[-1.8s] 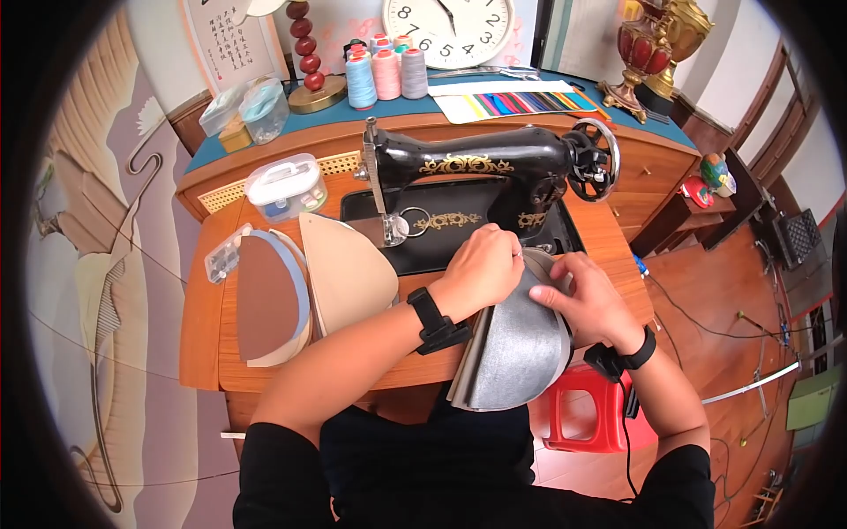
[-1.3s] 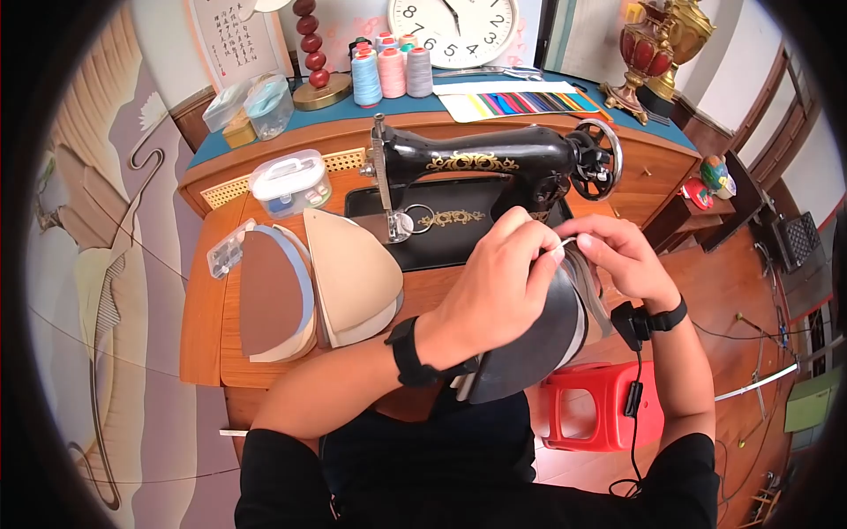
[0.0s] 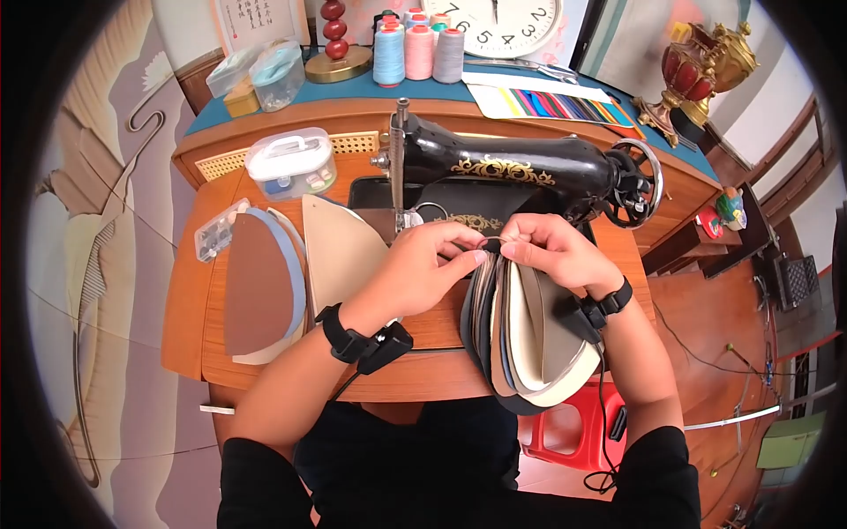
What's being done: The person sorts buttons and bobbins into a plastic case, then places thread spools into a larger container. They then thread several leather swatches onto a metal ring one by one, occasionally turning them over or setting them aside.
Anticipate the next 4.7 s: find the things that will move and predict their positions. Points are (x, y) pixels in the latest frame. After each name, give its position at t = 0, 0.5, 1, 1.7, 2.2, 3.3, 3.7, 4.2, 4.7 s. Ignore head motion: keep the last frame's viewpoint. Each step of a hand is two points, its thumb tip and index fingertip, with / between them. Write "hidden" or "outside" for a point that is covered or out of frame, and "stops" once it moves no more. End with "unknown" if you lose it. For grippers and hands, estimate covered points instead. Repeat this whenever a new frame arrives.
bunch of leather swatches on a metal ring: (527, 328) (527, 328) (525, 331) (528, 335) (535, 335) (511, 336) (512, 336) (518, 337) (518, 342)
taupe leather swatch with white label: hidden hidden hidden hidden hidden (467, 351) (468, 346) (451, 317) (455, 311)
left hand: (475, 254)/(478, 245) (474, 258)/(473, 254) (467, 256)/(468, 253) (473, 253)/(478, 249) (497, 289)/(496, 287) (512, 301)/(482, 282) (501, 298)/(486, 282) (475, 265)/(467, 267) (482, 264)/(478, 267)
right hand: (503, 247)/(510, 259) (502, 248)/(521, 258) (526, 274)/(525, 269) (511, 316)/(488, 280) (516, 281)/(542, 260) (505, 238)/(508, 252) (515, 231)/(504, 244) (524, 230)/(513, 244) (523, 233)/(513, 253)

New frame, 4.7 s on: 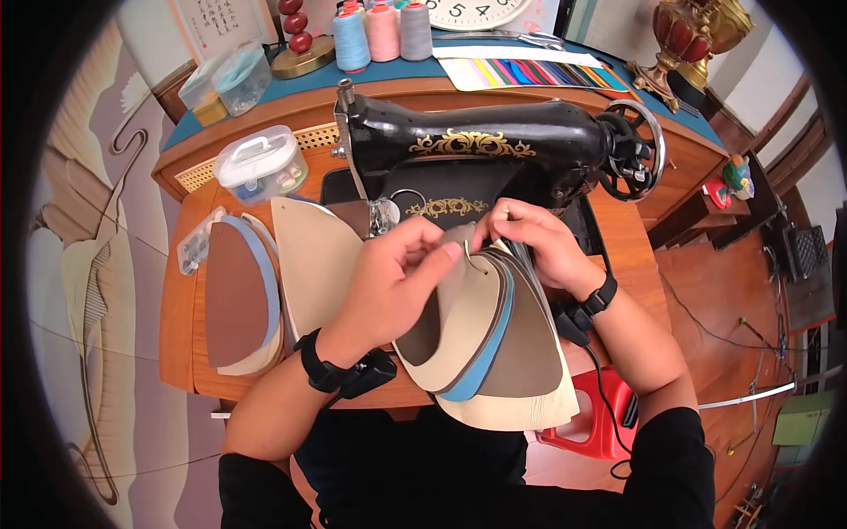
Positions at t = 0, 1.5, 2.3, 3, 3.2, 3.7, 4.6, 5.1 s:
bunch of leather swatches on a metal ring: (503, 341) (505, 334) (509, 338) (506, 336) (506, 336) (502, 336) (515, 322) (536, 340)
taupe leather swatch with white label: (426, 311) (430, 297) (432, 287) (417, 295) (412, 288) (412, 294) (409, 282) (409, 282)
cream leather swatch with handwritten number: (459, 331) (458, 324) (465, 323) (463, 323) (466, 324) (467, 318) (474, 293) (491, 309)
left hand: (453, 255)/(450, 259) (454, 256)/(457, 249) (432, 262)/(426, 255) (392, 237)/(393, 230) (378, 227)/(389, 213) (391, 273)/(387, 246) (377, 239)/(371, 228) (354, 247)/(361, 245)
right hand: (502, 215)/(492, 239) (539, 200)/(522, 230) (565, 197)/(552, 233) (552, 196)/(545, 232) (550, 195)/(543, 232) (546, 199)/(540, 234) (581, 196)/(569, 238) (599, 205)/(589, 241)

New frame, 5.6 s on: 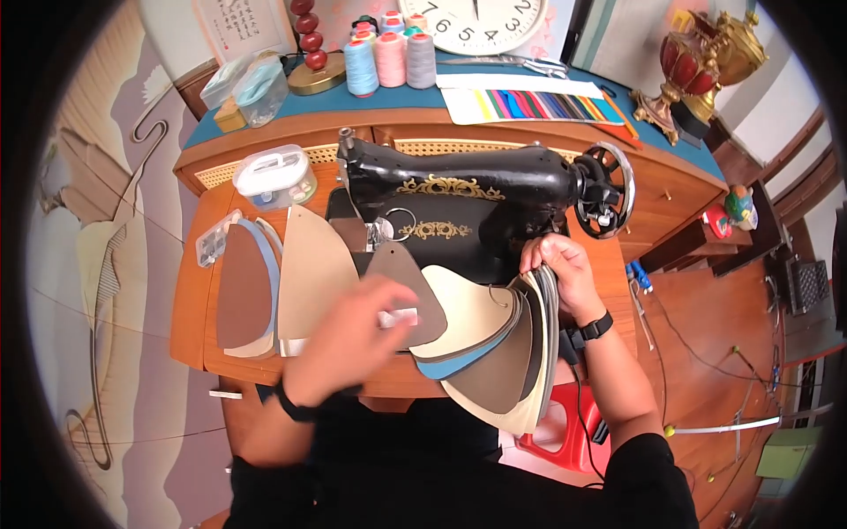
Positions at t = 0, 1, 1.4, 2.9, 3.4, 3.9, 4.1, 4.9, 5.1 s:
cream leather swatch with handwritten number: (463, 311) (463, 287) (467, 287) (404, 298) (403, 284) stops
gray-brown leather swatch with handwritten number: hidden hidden hidden (468, 311) (480, 299) stops
blue leather swatch with gray-blue back: (457, 361) (456, 363) (462, 359) (461, 357) (481, 350) (503, 333) (501, 334) (481, 346) (477, 348)
left hand: (413, 323)/(409, 306) (492, 328)/(485, 310) (483, 321)/(483, 310) (382, 287)/(371, 269) (500, 326)/(491, 310) (500, 326)/(495, 309) (494, 328)/(488, 311) (484, 317)/(485, 311) (485, 307)/(484, 301)

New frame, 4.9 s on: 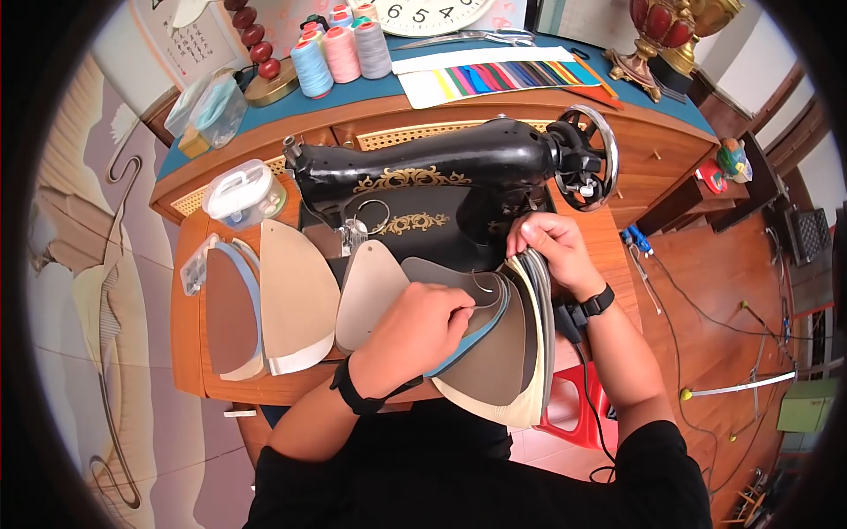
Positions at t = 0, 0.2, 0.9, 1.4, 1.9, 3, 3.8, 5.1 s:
gray-brown leather swatch with handwritten number: (457, 291) (462, 292) (459, 278) (458, 284) (448, 310) (364, 294) stops
olive-brown leather swatch: hidden hidden hidden hidden (484, 311) (461, 298) (454, 283) (466, 269)
blue leather swatch with gray-blue back: (468, 343) (465, 346) (461, 347) (461, 349) (462, 349) (473, 341) (485, 319) (472, 319)
left hand: (467, 312)/(468, 305) (467, 301)/(465, 295) (462, 272)/(454, 271) (472, 278)/(477, 254) (427, 287)/(431, 269) (469, 330)/(464, 304) (472, 304)/(470, 296) (469, 261)/(459, 260)

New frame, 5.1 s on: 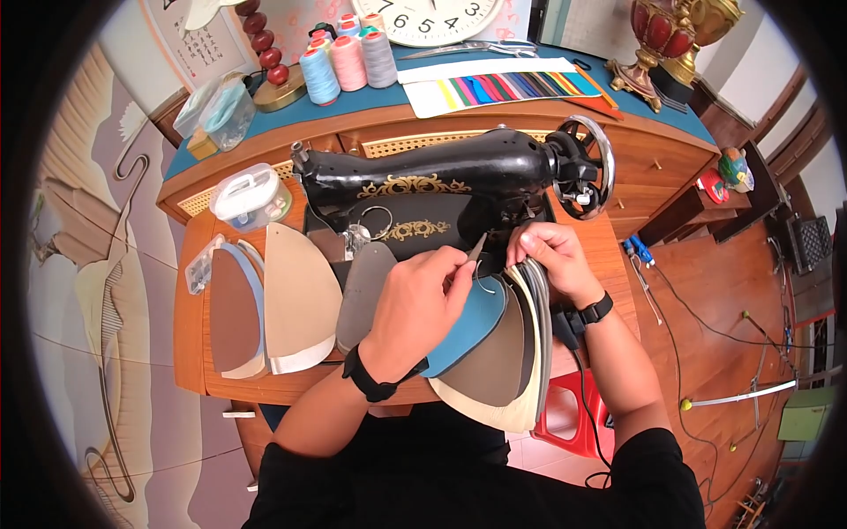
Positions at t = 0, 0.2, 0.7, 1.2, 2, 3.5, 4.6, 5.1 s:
olive-brown leather swatch: (462, 271) (456, 264) (383, 314) (373, 292) (373, 292) (373, 292) hidden hidden
blue leather swatch with gray-blue back: (470, 324) (468, 320) (462, 320) (451, 318) (468, 312) (455, 292) (418, 312) (382, 313)
dark charcoal leather swatch with white label: hidden hidden hidden hidden hidden hidden (480, 315) (457, 319)
left hand: (468, 266)/(458, 266) (454, 265)/(448, 262) (353, 270)/(346, 252) (409, 305)/(415, 296) (466, 322)/(474, 306) (463, 283)/(452, 288) (376, 288)/(369, 293) (393, 293)/(385, 271)

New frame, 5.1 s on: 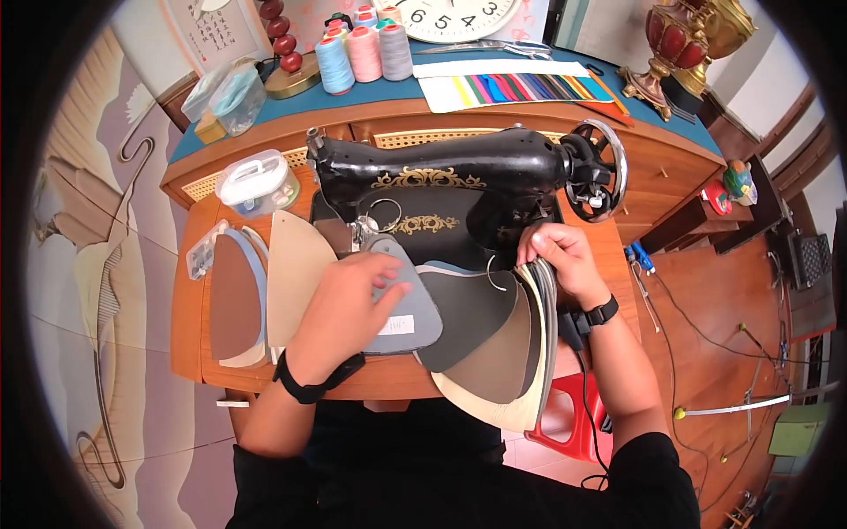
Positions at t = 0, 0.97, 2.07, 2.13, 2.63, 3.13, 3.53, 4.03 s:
blue leather swatch with gray-blue back: (398, 304) (396, 280) (396, 280) (396, 280) (396, 280) (396, 280) hidden hidden
dark charcoal leather swatch with white label: (466, 315) (471, 290) (456, 271) (471, 279) (392, 290) (397, 296) (391, 283) (391, 283)
left hand: (402, 286)/(395, 263) (485, 318)/(481, 310) (455, 278)/(449, 273) (452, 282)/(446, 279) (361, 269)/(354, 261) (360, 277)/(352, 265) (483, 339)/(471, 318) (486, 319)/(472, 312)

